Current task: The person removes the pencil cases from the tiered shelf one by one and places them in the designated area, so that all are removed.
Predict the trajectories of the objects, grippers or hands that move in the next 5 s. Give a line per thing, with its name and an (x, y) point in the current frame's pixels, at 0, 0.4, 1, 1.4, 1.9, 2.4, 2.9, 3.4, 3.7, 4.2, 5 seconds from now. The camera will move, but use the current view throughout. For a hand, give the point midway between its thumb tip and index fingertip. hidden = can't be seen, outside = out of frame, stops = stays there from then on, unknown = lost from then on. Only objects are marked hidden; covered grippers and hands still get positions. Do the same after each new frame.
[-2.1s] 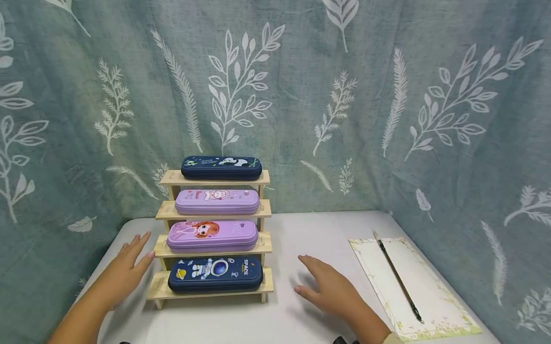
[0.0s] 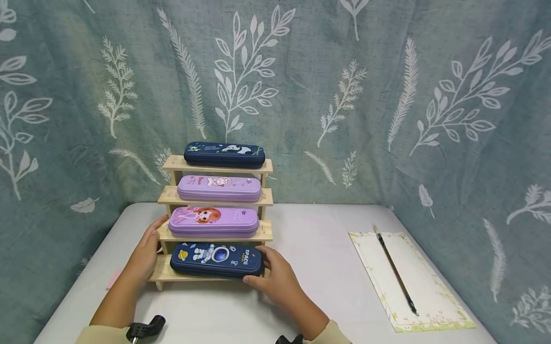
navy astronaut pencil case: (217, 259) (218, 262) (228, 268) (242, 268) (259, 266) (276, 268) (297, 268) (312, 266) (318, 263) (317, 256) (312, 238)
right hand: (257, 257) (259, 258) (270, 261) (283, 261) (299, 260) (315, 262) (334, 264) (347, 263) (353, 261) (348, 254) (342, 235)

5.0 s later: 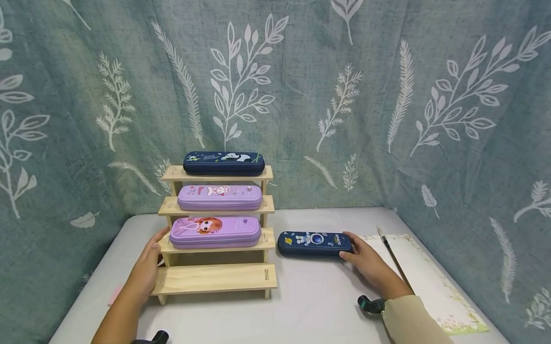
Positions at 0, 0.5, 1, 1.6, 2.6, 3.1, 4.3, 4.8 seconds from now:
right hand: (345, 238) (344, 233) (343, 231) (344, 230) (338, 225) (308, 222) (258, 228) (252, 225)

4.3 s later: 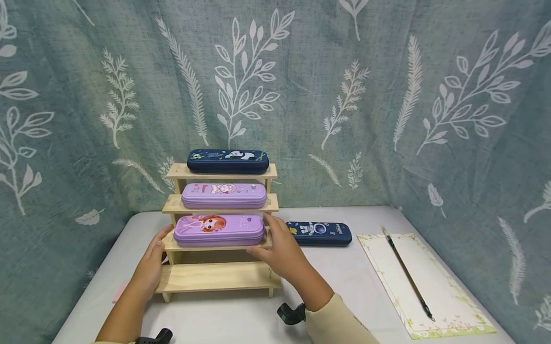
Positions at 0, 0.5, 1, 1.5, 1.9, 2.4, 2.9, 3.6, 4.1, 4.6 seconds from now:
purple pencil case with red-haired girl: (220, 229) (219, 229) (219, 229) (218, 230) (219, 232) (223, 238) (228, 244) (239, 249) (253, 251) (271, 252)
right hand: (262, 227) (256, 224) (254, 224) (254, 225) (256, 229) (260, 234) (266, 239) (277, 242) (290, 244) (307, 245)

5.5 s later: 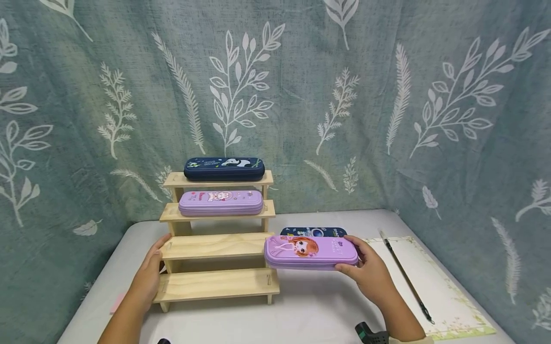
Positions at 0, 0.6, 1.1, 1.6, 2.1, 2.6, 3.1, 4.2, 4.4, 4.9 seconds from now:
purple pencil case with red-haired girl: (312, 251) (323, 246) (321, 256) (323, 259) (321, 257) (318, 257) (321, 251) stops
right hand: (343, 246) (353, 243) (347, 248) (348, 252) (348, 251) (348, 251) (337, 243) (267, 212) (262, 207) (256, 201)

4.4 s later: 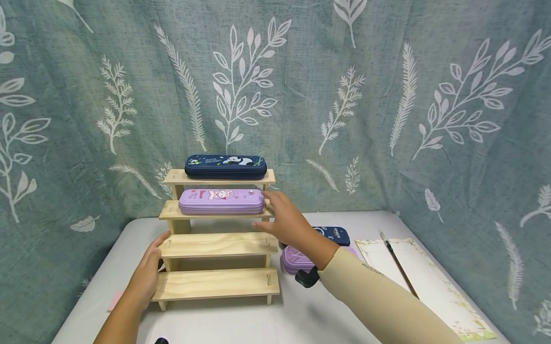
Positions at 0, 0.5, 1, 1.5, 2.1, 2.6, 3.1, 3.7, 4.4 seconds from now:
lilac pencil case with white cartoon animal: (221, 201) (221, 200) (218, 201) (217, 202) (221, 202) (227, 206) (237, 211) (251, 219) (270, 233)
right hand: (264, 206) (258, 201) (252, 198) (249, 200) (252, 203) (259, 207) (269, 213) (283, 222) (301, 236)

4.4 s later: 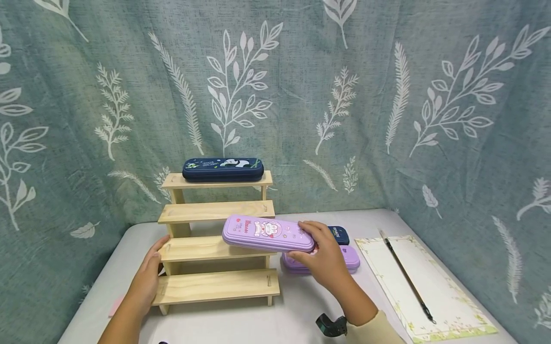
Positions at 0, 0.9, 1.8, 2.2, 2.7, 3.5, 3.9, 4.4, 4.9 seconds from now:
lilac pencil case with white cartoon animal: (269, 234) (291, 252) (320, 258) (325, 267) (327, 280) stops
right hand: (299, 236) (321, 251) (348, 258) (353, 264) (353, 274) (352, 275) (351, 273) (350, 274) (339, 254)

